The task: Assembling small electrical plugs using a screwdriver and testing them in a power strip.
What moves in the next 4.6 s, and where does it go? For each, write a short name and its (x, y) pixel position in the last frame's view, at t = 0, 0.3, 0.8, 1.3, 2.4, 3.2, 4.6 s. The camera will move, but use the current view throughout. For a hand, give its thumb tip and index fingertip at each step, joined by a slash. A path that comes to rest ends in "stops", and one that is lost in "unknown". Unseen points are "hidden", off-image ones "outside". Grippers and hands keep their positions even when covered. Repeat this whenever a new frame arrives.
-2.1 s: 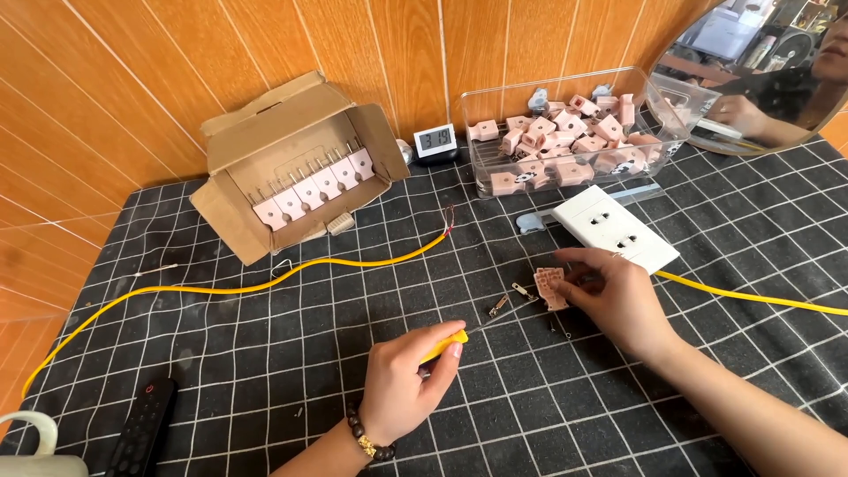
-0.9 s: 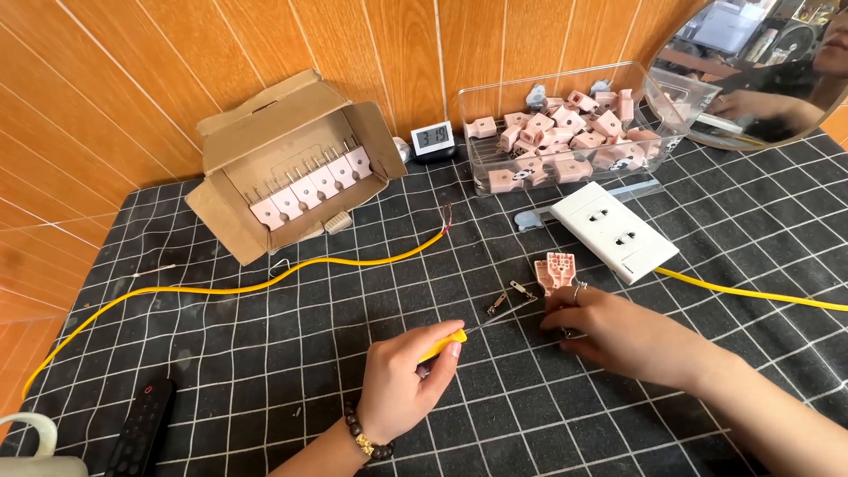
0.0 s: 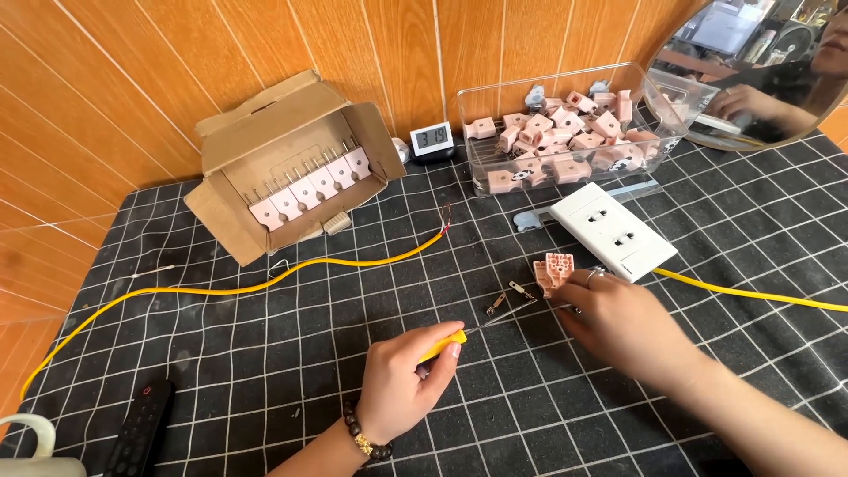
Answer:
yellow-handled screwdriver: (452, 341) (452, 340) (452, 340) (455, 337) (455, 336) (453, 341) (438, 325)
pink plug shell half: (559, 268) (542, 270) (517, 276) stops
metal plug prong: (521, 290) (520, 298) (526, 308) (544, 287) (546, 291) (543, 295) (533, 311)
left hand: (454, 347)/(461, 327) (455, 347)/(462, 328) (454, 348)/(461, 324) (453, 343)/(463, 324) (450, 347)/(459, 317) (436, 338)/(453, 325) (438, 334)/(442, 321)
right hand: (559, 315)/(553, 302) (533, 332)/(532, 315) (541, 320)/(528, 306) (554, 297)/(544, 292) (551, 303)/(545, 300) (547, 309)/(541, 307) (534, 324)/(530, 314)

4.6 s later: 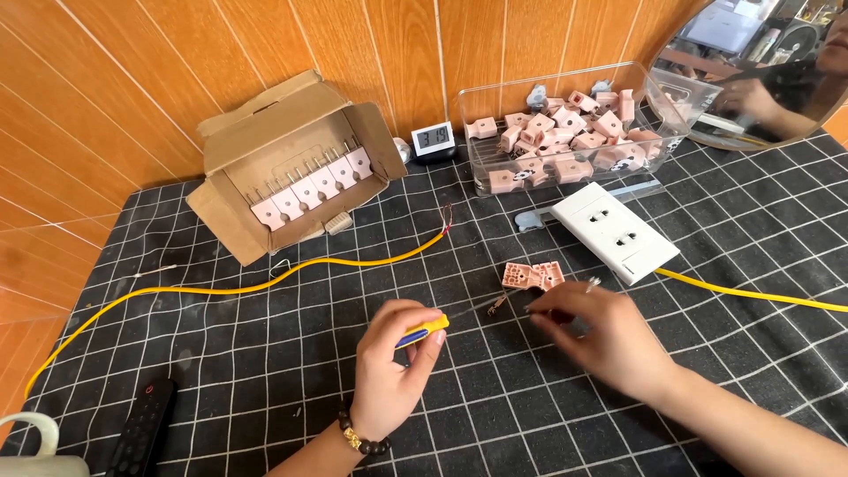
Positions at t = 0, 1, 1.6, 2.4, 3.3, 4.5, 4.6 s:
yellow-handled screwdriver: (437, 325) (438, 324) (440, 327) (442, 328) (450, 334) (455, 335) (453, 345)
metal plug prong: (533, 311) (523, 321) (527, 324) (533, 329) stops
metal plug prong: (497, 303) (497, 303) (491, 370) (509, 378) (551, 288) (547, 295) (545, 298)
left hand: (437, 333)/(442, 321) (442, 333)/(444, 321) (443, 335)/(446, 323) (444, 337)/(448, 325) (448, 343)/(457, 327) (453, 343)/(456, 319) (436, 335)/(454, 323)
right hand: (534, 324)/(530, 314) (530, 329)/(527, 313) (511, 386)/(486, 362) (516, 384)/(507, 379) (556, 297)/(542, 292) (548, 306)/(543, 311) (546, 312)/(541, 316)

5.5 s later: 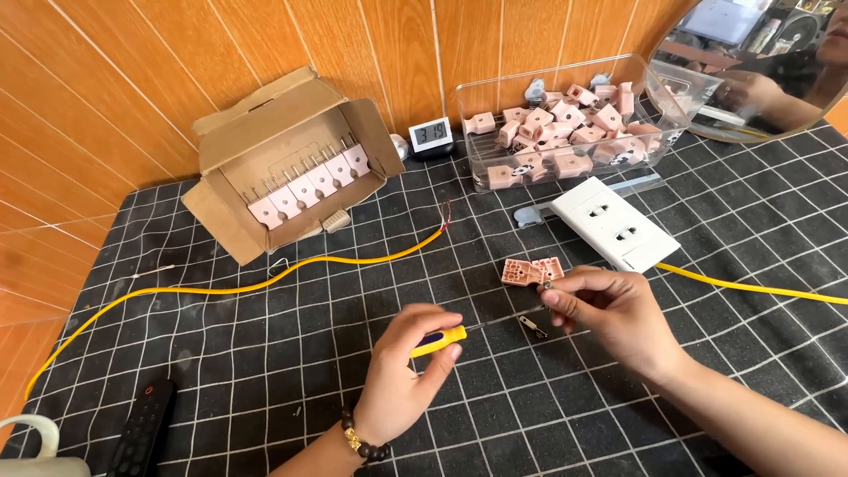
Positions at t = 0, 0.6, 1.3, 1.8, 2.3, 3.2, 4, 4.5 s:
yellow-handled screwdriver: (453, 335) (443, 331) (431, 313) (403, 305) (413, 317) stops
yellow cable with stripped end: (248, 288) (248, 288) (248, 288) (248, 288) (243, 306) (261, 348) (268, 341) (266, 337)
metal plug prong: (543, 290) (544, 291) (547, 284) (548, 284) (548, 284) (541, 290) (529, 317) (527, 324)
left hand: (454, 344)/(458, 321) (454, 343)/(456, 322) (434, 318)/(436, 303) (408, 292)/(398, 269) (440, 314)/(422, 282) (458, 351)/(481, 327) (454, 355)/(482, 336) (444, 352)/(476, 333)
right hand: (548, 301)/(543, 302) (544, 300)/(541, 307) (547, 295)/(540, 295) (545, 293)/(539, 293) (548, 293)/(542, 291) (546, 300)/(533, 296) (536, 318)/(524, 314) (534, 328)/(522, 327)

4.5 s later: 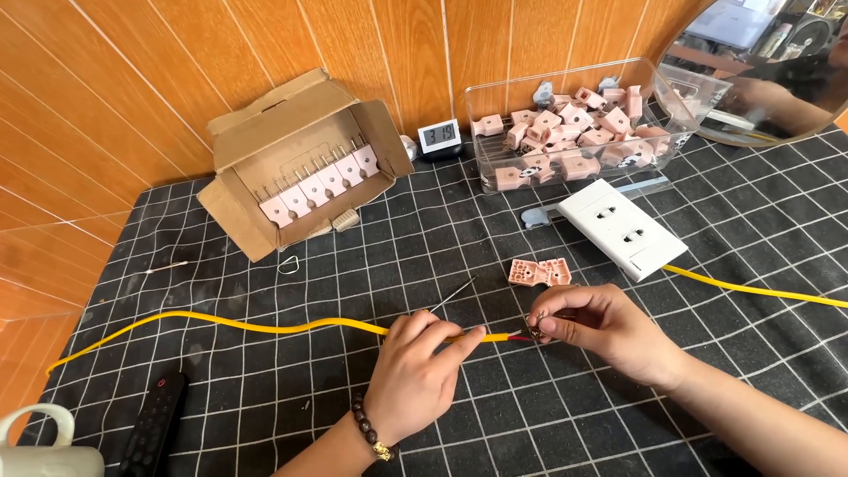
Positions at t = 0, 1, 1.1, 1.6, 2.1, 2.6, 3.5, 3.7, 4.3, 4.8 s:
yellow-handled screwdriver: (431, 310) (431, 310) (431, 310) (432, 302) (458, 335) (464, 339) (477, 339) (480, 349) (483, 381) (468, 373)
yellow cable with stripped end: (281, 330) (288, 352) (287, 352) (291, 352) (290, 353) (291, 352) (294, 350) (292, 351) (294, 351) (285, 350)
metal plug prong: (534, 323) (539, 315) (539, 317) (541, 308) (538, 306) (537, 308) (537, 310) (538, 311) (539, 310) (527, 301)
left hand: (451, 350)/(483, 332) (486, 380)/(504, 361) (487, 376)/(492, 359) (418, 302)/(432, 291) (441, 337)/(451, 331) (452, 357)/(454, 317) (466, 368)/(464, 355) (462, 367)/(468, 373) (478, 374)/(481, 364) (473, 362)/(470, 360)
right hand: (540, 328)/(528, 326) (544, 315)/(530, 316) (543, 314)/(532, 317) (545, 306)/(535, 307) (544, 306)/(536, 307) (542, 310)/(534, 310) (540, 311)/(537, 314) (540, 309)/(538, 316) (543, 306)/(532, 312) (531, 337)/(533, 314)

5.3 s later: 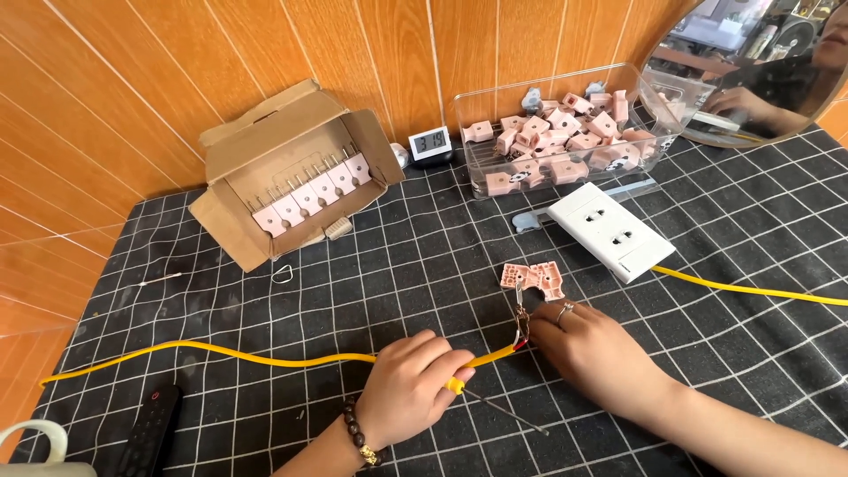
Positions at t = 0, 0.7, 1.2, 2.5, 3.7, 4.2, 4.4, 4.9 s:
yellow-handled screwdriver: (456, 386) (455, 386) (457, 386) (450, 373) (437, 346) (439, 343) stops
metal plug prong: (530, 331) (533, 314) (528, 322) (530, 320) (532, 320) (531, 315) stops
left hand: (470, 367)/(465, 367) (469, 370)/(466, 367) (471, 371)/(468, 369) (459, 362)/(461, 358) (431, 350)/(437, 340) (437, 348)/(441, 337) (444, 364)/(443, 319) (443, 352)/(444, 334)
right hand: (537, 338)/(536, 337) (548, 307)/(541, 305) (544, 320)/(539, 310) (537, 318)/(529, 318) (536, 325)/(525, 322) (533, 322)/(523, 323) stops

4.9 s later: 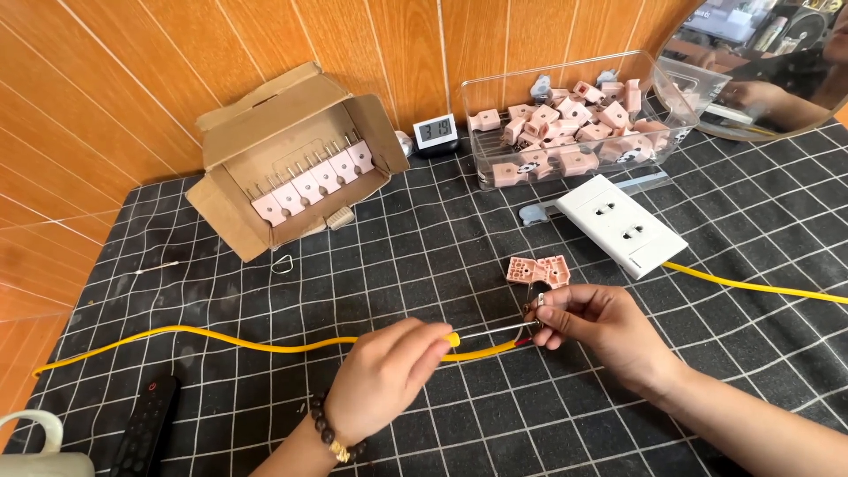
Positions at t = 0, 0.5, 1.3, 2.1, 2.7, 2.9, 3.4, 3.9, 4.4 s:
yellow-handled screwdriver: (450, 339) (456, 343) (466, 358) (414, 306) stops
yellow cable with stripped end: (276, 348) (274, 350) (277, 354) (274, 357) (270, 356) (270, 359) (278, 367) (277, 373) (274, 378)
pink plug shell half: (521, 270) (521, 270) (521, 270) (521, 270) (509, 328) (522, 342) (536, 317) stops
metal plug prong: (538, 309) (538, 309) (540, 325) (536, 330) (512, 303) (508, 303) (517, 307) (540, 311) (541, 309)
metal plug prong: (527, 302) (528, 303) (537, 309) (525, 305) (505, 289) (499, 290) (508, 293) (531, 310) (531, 308)
left hand: (448, 349)/(449, 330) (454, 353)/(454, 335) (467, 366)/(471, 362) (482, 378)/(481, 368) (477, 364)/(476, 358) (477, 365)/(479, 356) (483, 371)/(494, 352) (470, 362)/(500, 343) (467, 357)/(492, 344)
right hand: (540, 313)/(529, 313) (540, 311)/(531, 313) (543, 325)/(537, 323) (543, 326)/(531, 324) (522, 353)/(522, 335) (517, 354)/(550, 353) (533, 313)/(522, 310) (529, 326)/(512, 306) (535, 331)/(516, 296)

